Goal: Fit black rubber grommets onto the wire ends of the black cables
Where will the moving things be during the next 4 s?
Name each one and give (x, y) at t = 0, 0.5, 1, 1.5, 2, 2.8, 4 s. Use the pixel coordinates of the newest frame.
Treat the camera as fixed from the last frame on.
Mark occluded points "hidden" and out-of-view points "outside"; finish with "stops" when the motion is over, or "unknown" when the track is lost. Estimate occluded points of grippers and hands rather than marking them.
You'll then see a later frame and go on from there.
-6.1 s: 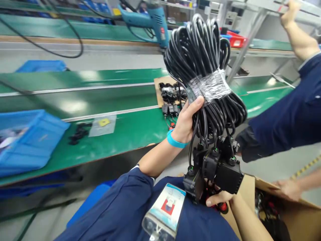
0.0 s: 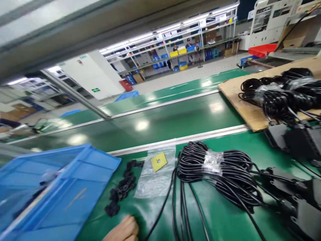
bundle of black cables with adapters: (215, 165) (215, 165) (215, 165) (221, 168) (224, 167) (227, 164) (196, 161)

